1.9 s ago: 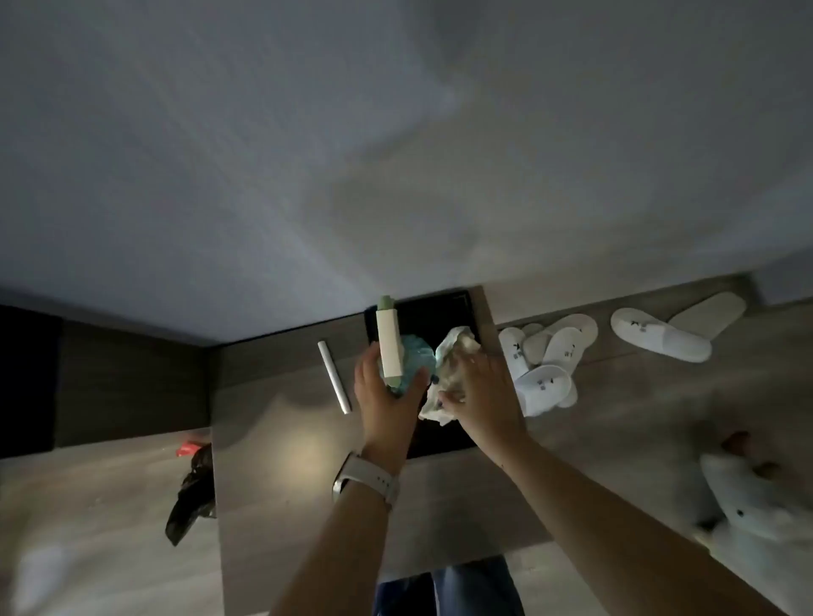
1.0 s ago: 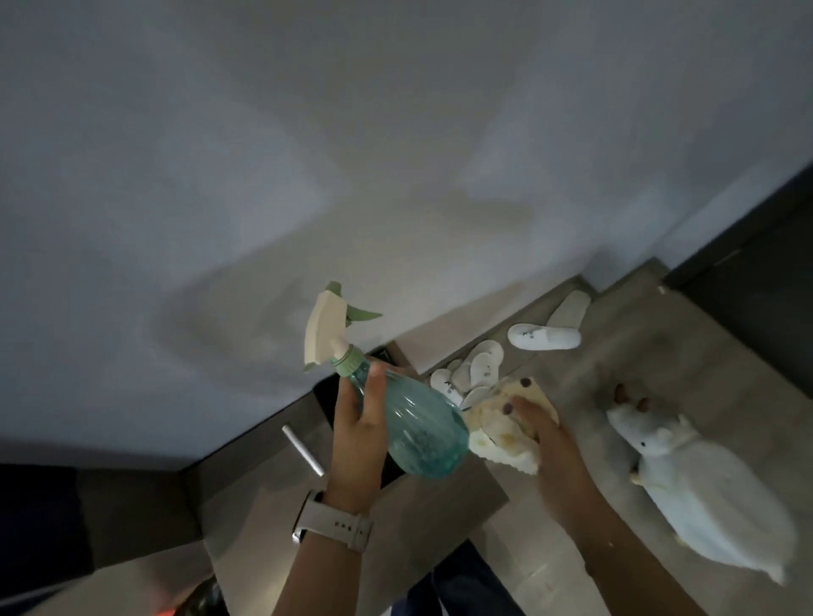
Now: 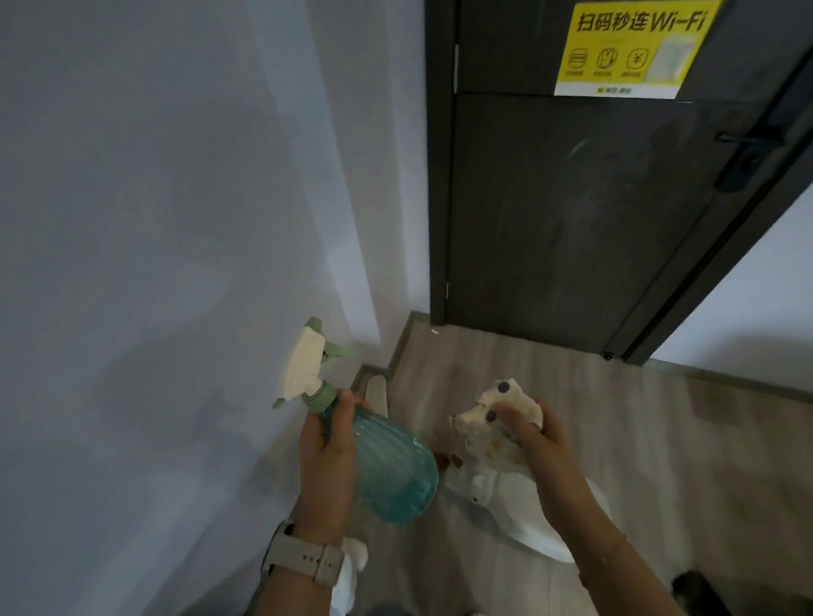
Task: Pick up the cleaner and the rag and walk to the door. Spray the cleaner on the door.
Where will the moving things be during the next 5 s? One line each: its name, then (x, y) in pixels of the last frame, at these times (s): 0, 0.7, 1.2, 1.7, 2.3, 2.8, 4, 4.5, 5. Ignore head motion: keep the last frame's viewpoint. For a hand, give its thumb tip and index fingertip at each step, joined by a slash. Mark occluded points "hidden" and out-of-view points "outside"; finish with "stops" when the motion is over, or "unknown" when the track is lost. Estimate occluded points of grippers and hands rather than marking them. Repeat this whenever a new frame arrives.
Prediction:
teal spray bottle: (373, 447) (418, 215) (465, 141) (518, 101) (517, 80) (502, 71) outside outside outside
white rag with dark dots: (495, 424) (500, 222) (517, 164) (552, 105) (551, 83) (530, 78) outside outside outside
left hand: (356, 387)/(370, 402) (418, 185)/(423, 199) (463, 112)/(466, 131) (513, 61)/(513, 84) (507, 31)/(505, 28) outside/(492, 0) outside outside outside
right hand: (498, 408)/(500, 404) (501, 216)/(505, 218) (519, 156)/(517, 168) (547, 98)/(540, 103) (546, 77)/(543, 76) (520, 84)/(509, 86) outside outside outside

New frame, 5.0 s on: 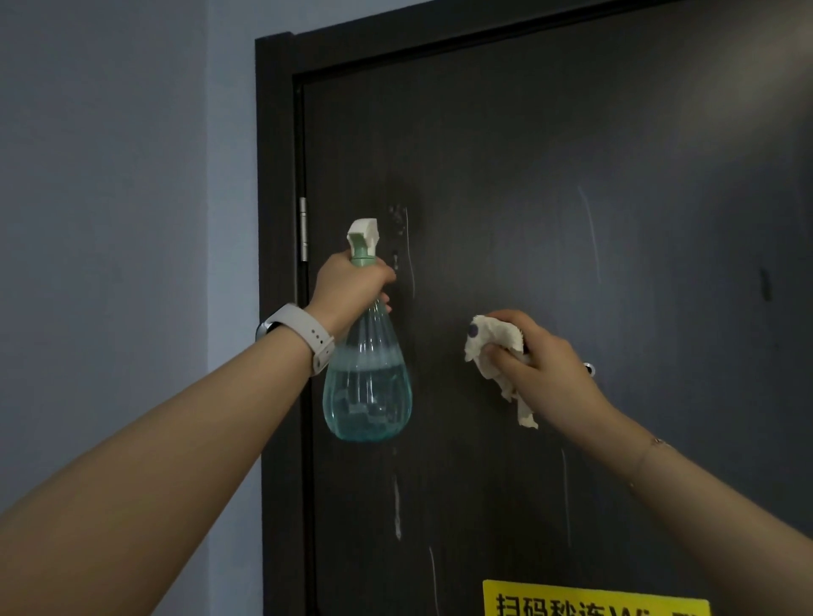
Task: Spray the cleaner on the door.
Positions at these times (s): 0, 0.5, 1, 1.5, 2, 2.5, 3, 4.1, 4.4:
teal spray bottle: (367, 356) (356, 421) outside outside outside outside outside (594, 331) (590, 344)
white rag with dark dots: (497, 356) (503, 379) (501, 526) (515, 564) (560, 569) (687, 543) (701, 542) (752, 318) (755, 297)
left hand: (388, 275)/(388, 270) (385, 331)/(383, 323) (371, 543)/(373, 522) (391, 576)/(386, 556) (407, 615)/(412, 573) (551, 539)/(557, 516) (579, 538)/(584, 522) (606, 231)/(615, 216) (587, 253)/(587, 246)
right hand: (492, 345)/(481, 320) (495, 367)/(491, 342) (489, 506)/(489, 490) (505, 542)/(503, 522) (546, 548)/(545, 531) (667, 526)/(669, 508) (687, 529)/(680, 504) (738, 301)/(733, 292) (743, 293)/(737, 277)

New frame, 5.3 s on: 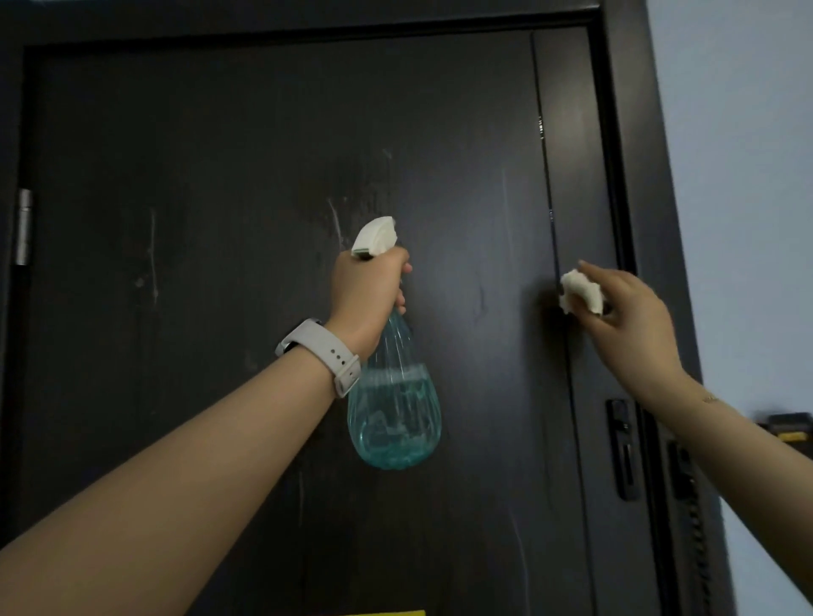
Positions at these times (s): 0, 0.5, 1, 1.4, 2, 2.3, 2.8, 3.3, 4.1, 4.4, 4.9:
teal spray bottle: (391, 371) (470, 311) (466, 343) (464, 471) outside outside outside outside outside outside outside
white rag with dark dots: (581, 293) (584, 314) (584, 315) (581, 396) (589, 510) (589, 511) outside outside outside outside outside
left hand: (401, 257)/(407, 262) (475, 203)/(488, 214) (471, 244)/(482, 254) (472, 347)/(481, 354) (500, 548)/(504, 564) (494, 570)/(499, 594) outside outside outside outside outside
right hand: (574, 306)/(575, 271) (586, 328)/(571, 318) (584, 332)/(570, 318) (580, 412)/(572, 380) (593, 540)/(577, 491) (591, 538)/(580, 490) outside outside outside outside outside

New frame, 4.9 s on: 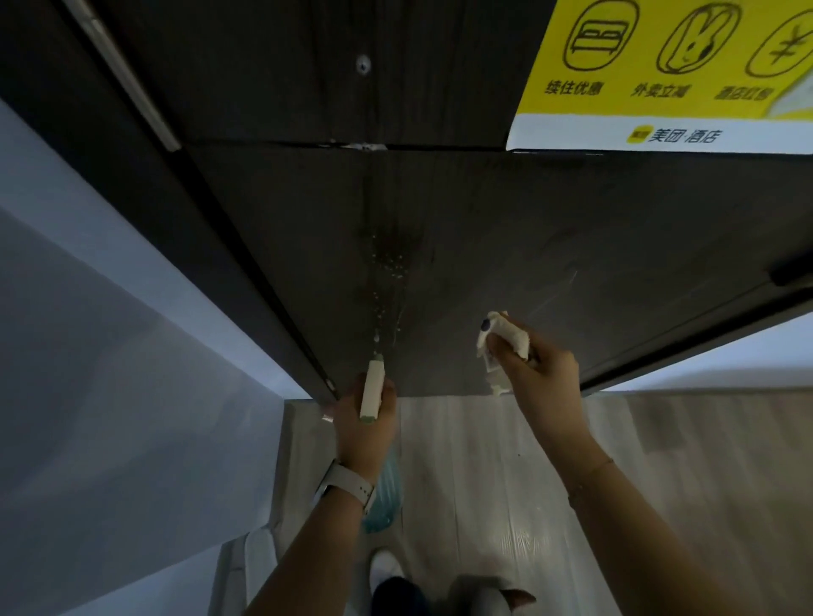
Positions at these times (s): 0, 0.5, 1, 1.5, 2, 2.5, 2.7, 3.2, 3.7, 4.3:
teal spray bottle: (382, 480) (540, 452) (571, 445) (552, 437) (514, 435) (512, 441) (521, 428) (640, 403) (652, 416) (622, 411)
white rag with dark dots: (502, 347) (668, 338) (680, 311) (663, 266) (557, 350) (551, 349) (575, 360) (733, 325) (721, 316) (668, 355)
left hand: (387, 382)/(388, 396) (530, 357)/(529, 367) (569, 339)/(564, 359) (556, 346)/(543, 367) (513, 391)/(514, 399) (509, 403)/(516, 415) (528, 407)/(530, 417) (649, 362)/(650, 375) (655, 353)/(655, 367) (630, 381)/(630, 389)
right hand: (493, 340)/(490, 332) (659, 340)/(654, 319) (664, 329)/(687, 283) (640, 281)/(648, 239) (552, 364)/(548, 337) (547, 354)/(542, 333) (569, 371)/(569, 345) (724, 337)/(724, 310) (712, 327)/(714, 299) (670, 381)/(663, 342)

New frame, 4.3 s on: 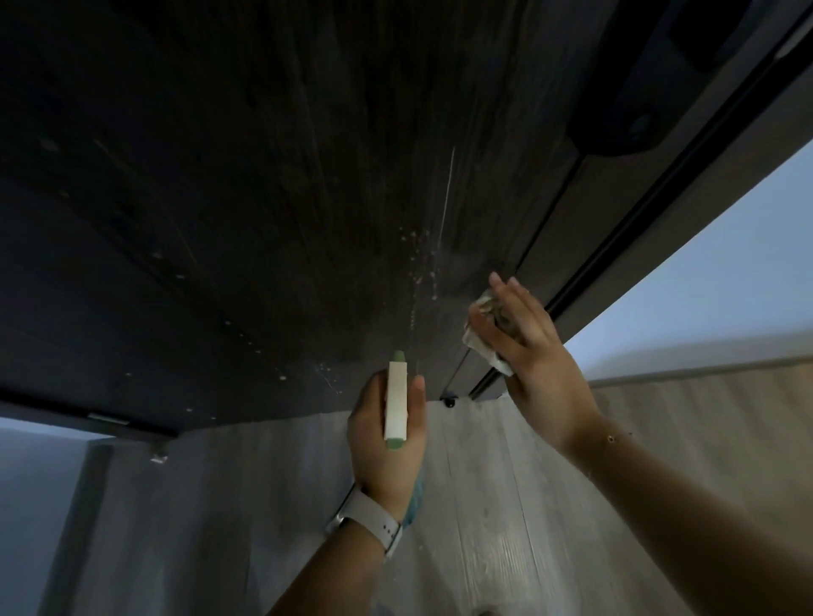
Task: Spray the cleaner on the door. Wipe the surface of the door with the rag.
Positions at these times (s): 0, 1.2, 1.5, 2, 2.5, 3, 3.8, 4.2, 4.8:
teal spray bottle: (400, 434) (413, 423) (389, 440) outside outside outside outside outside hidden
white rag with dark dots: (489, 330) (480, 334) (466, 355) (241, 491) (57, 533) (123, 483) outside hidden hidden
left hand: (419, 379)/(414, 395) (426, 410)/(423, 420) (412, 429)/(412, 436) (179, 509)/(175, 536) (10, 541)/(12, 556) (69, 481)/(67, 486) outside unknown
right hand: (503, 373)/(471, 308) (498, 341)/(459, 319) (488, 375)/(447, 340) (230, 487)/(228, 471) (46, 521)/(47, 510) (122, 476)/(115, 472) outside unknown

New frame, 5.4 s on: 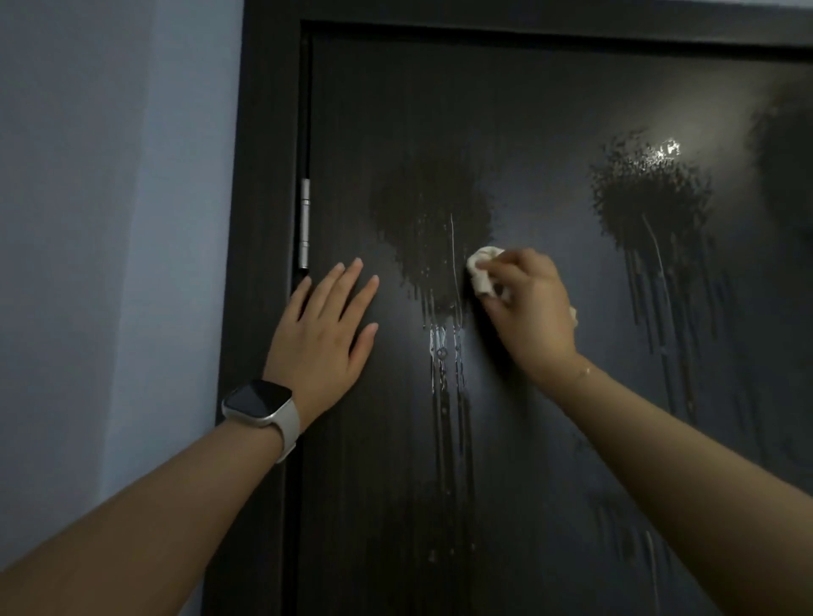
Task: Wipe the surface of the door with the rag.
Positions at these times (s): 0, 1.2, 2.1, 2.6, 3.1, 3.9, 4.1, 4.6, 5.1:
white rag with dark dots: (488, 272) (473, 243) (416, 227) (371, 219) (345, 141) (438, 76) (442, 63) (442, 55) (460, 107)
left hand: (369, 322)/(365, 277) (368, 320)/(366, 275) (347, 309)/(342, 258) (309, 211)/(288, 165) stops
right hand: (482, 287)/(481, 270) (475, 252)/(470, 243) (415, 235)/(403, 221) (389, 241)/(357, 218) (348, 166)/(331, 141) (432, 90)/(425, 72) (436, 81)/(424, 62) (433, 70)/(429, 57) (459, 130)/(447, 105)

